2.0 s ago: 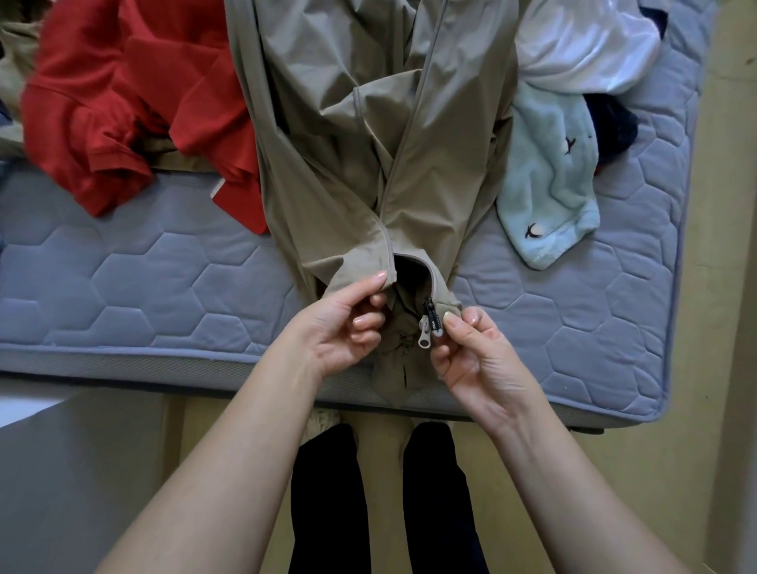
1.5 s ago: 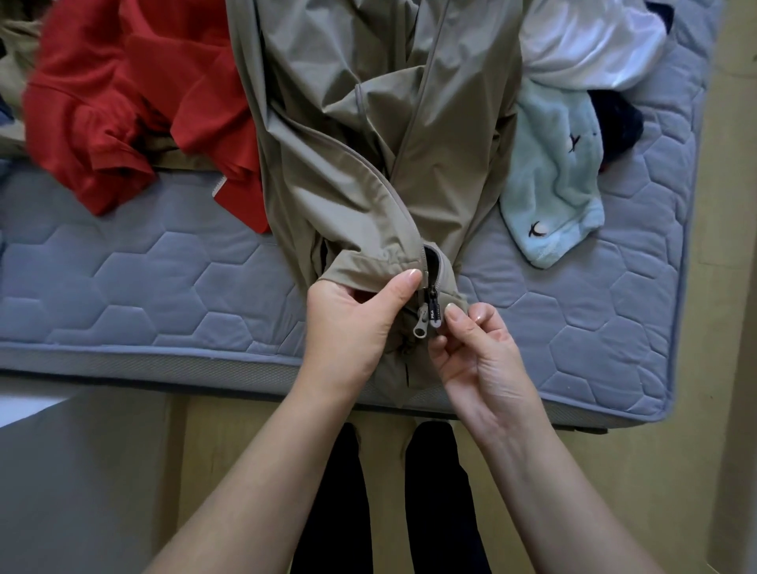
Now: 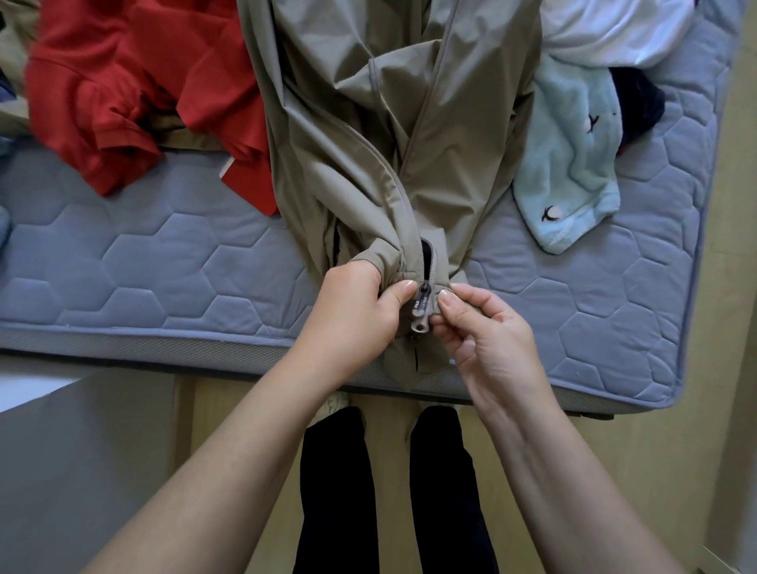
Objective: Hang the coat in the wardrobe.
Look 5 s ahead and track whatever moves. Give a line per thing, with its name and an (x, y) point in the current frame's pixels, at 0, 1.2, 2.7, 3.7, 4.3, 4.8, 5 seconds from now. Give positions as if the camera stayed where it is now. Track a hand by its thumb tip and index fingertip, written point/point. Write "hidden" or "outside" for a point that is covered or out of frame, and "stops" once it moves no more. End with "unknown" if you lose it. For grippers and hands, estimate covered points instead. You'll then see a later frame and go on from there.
khaki zip-up jacket: (396, 124) (395, 139) (396, 138) (403, 144) (406, 146) (407, 149) (407, 153)
left hand: (412, 277)/(401, 293) (430, 293)/(413, 316) (435, 288)/(437, 302) (465, 282)/(444, 289) (469, 299)/(439, 327) (472, 326)/(446, 329) (424, 309)/(429, 318)
right hand: (437, 295)/(446, 289) (430, 337)/(460, 306) (437, 311)/(433, 313) (463, 322)/(460, 338) (466, 313)/(450, 296) (460, 297)/(445, 289) (473, 297)/(464, 285)

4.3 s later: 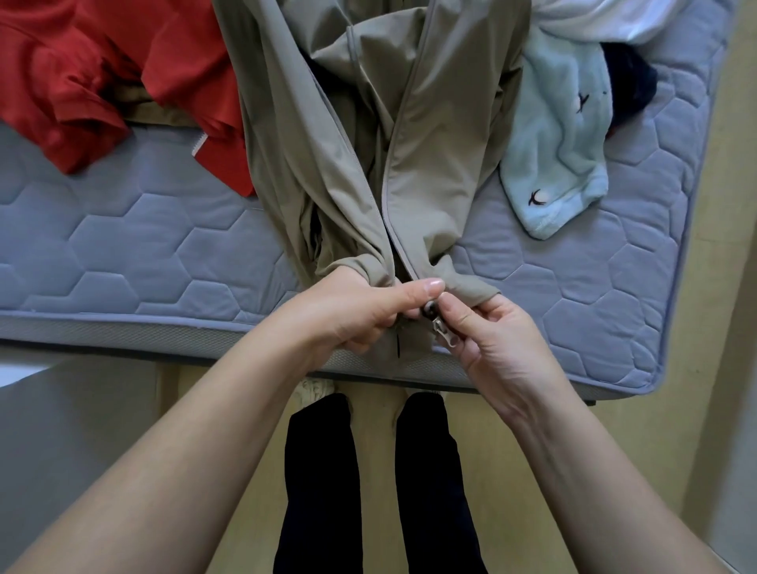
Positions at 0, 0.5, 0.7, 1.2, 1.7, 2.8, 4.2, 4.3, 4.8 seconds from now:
khaki zip-up jacket: (378, 118) (380, 122) (380, 126) (379, 142) (381, 142) (372, 133) (378, 145) (378, 141) (368, 130)
left hand: (445, 283)/(415, 313) (448, 311)/(423, 314) (399, 293)/(404, 303) (423, 271)/(409, 273) (421, 270)/(407, 279) (410, 263)/(402, 280) (399, 316)/(363, 347) (404, 313)/(365, 345) (392, 332)/(345, 348)
right hand: (442, 298)/(427, 280) (435, 281)/(421, 272) (450, 281)/(441, 269) (452, 299)/(434, 285) (451, 295)/(444, 286) (443, 282)/(439, 279) (439, 315)/(443, 352) (419, 334)/(440, 332) (444, 276)/(441, 275)

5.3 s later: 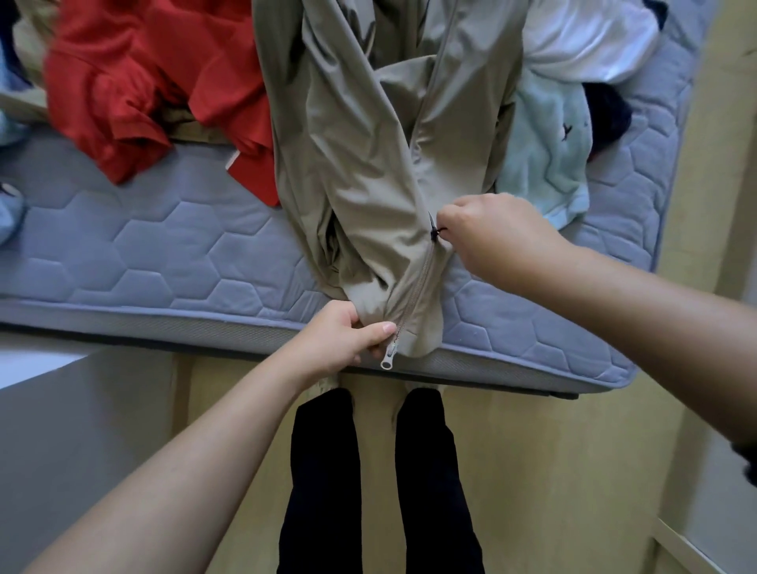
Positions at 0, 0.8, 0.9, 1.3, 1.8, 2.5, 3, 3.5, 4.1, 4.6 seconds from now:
khaki zip-up jacket: (384, 142) (397, 48) (395, 47) (387, 46) (400, 35) (395, 44) (417, 61) hidden hidden hidden
left hand: (391, 326)/(388, 342) (422, 187)/(401, 200) (403, 207)/(382, 217) (369, 205)/(348, 206) (347, 186)/(310, 193) (352, 185)/(351, 191) outside unknown
right hand: (457, 229)/(455, 230) (463, 138)/(467, 146) (470, 124)/(466, 132) (460, 49)/(458, 56) outside outside (583, 37)/outside unknown

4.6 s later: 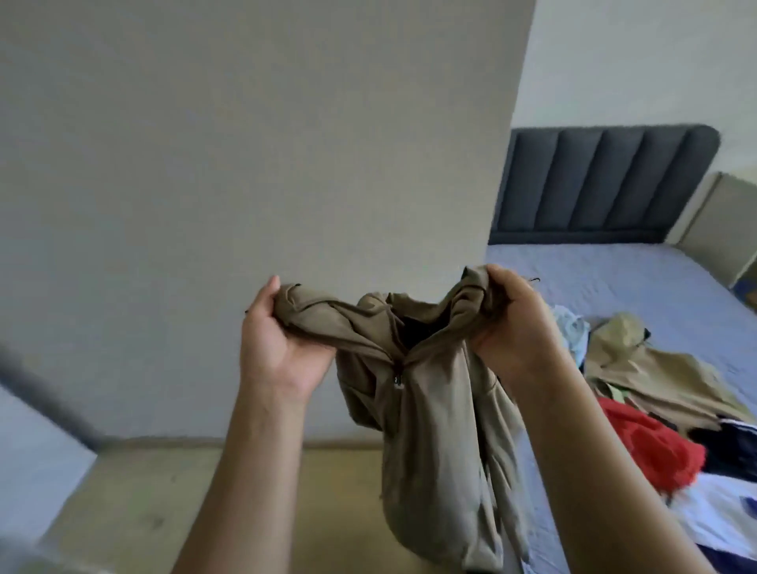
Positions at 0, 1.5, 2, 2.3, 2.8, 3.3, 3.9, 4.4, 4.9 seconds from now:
khaki zip-up jacket: (426, 408) hidden hidden hidden outside outside outside outside outside
right hand: (478, 267)/(478, 285) outside outside outside outside outside outside outside outside

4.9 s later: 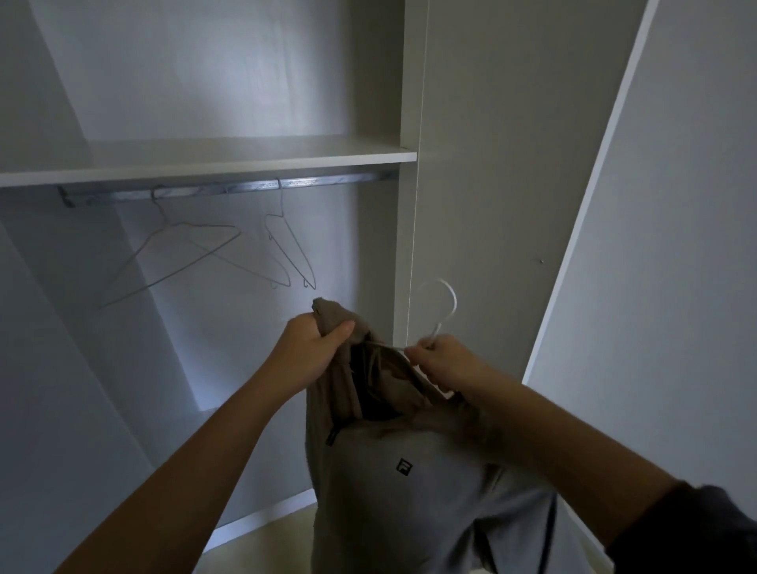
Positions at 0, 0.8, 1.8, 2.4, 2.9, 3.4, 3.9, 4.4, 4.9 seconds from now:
khaki zip-up jacket: (408, 473) (371, 343) (364, 282) (349, 275) (347, 281) (348, 278) (354, 279) (348, 286) (341, 287)
white wire hanger: (416, 373) (396, 290) (362, 230) (349, 219) (348, 225) (344, 218) stops
left hand: (351, 318)/(354, 321) (349, 286)/(357, 281) (284, 205)/(281, 194) (276, 202)/(272, 179) (284, 220)/(284, 189) (312, 292)/(310, 291) (337, 269)/(340, 276) (329, 285)/(332, 289) (330, 290)/(332, 293)
right hand: (406, 350)/(413, 370) (388, 264)/(382, 273) (352, 212)/(355, 219) (341, 203)/(343, 205) (341, 212)/(345, 216) (347, 272)/(342, 266) (355, 283)/(353, 273) (346, 280)/(344, 284) (330, 284)/(333, 285)

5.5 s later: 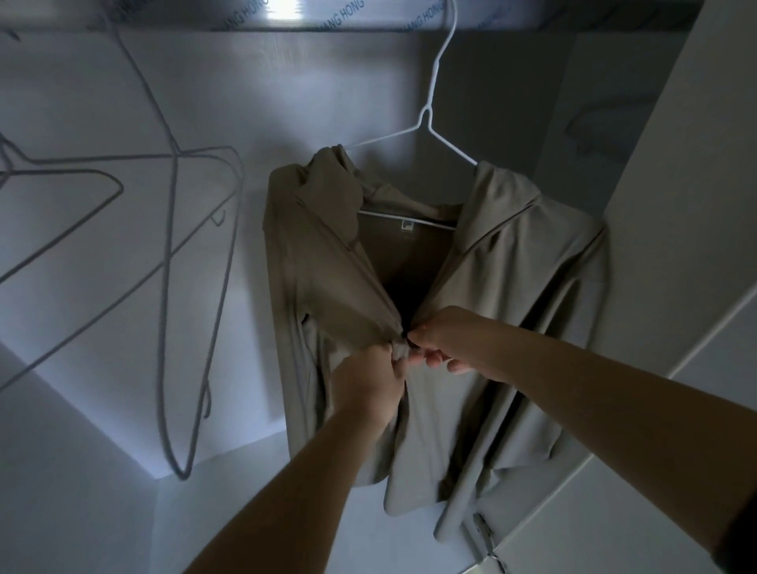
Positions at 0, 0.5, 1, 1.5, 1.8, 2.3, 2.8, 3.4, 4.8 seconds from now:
khaki zip-up jacket: (426, 337) (416, 330) (414, 325) (424, 315) (434, 305) (462, 309) (452, 333) (433, 321) (432, 321)
left hand: (409, 352)/(394, 361) (390, 361)/(372, 371) (376, 355)/(360, 358) (422, 197)/(418, 178) (469, 161)/(447, 150) (462, 165)/(452, 159) (446, 180)/(447, 163) (357, 149)/(344, 175) (290, 202)/(286, 210)
right hand: (409, 339)/(408, 353) (416, 198)/(412, 199) (408, 171)/(401, 179) (528, 227)/(532, 197) (521, 268)/(516, 252) (529, 296)/(544, 324) (505, 220)/(502, 239) (521, 215)/(519, 228) (541, 209)/(540, 226)

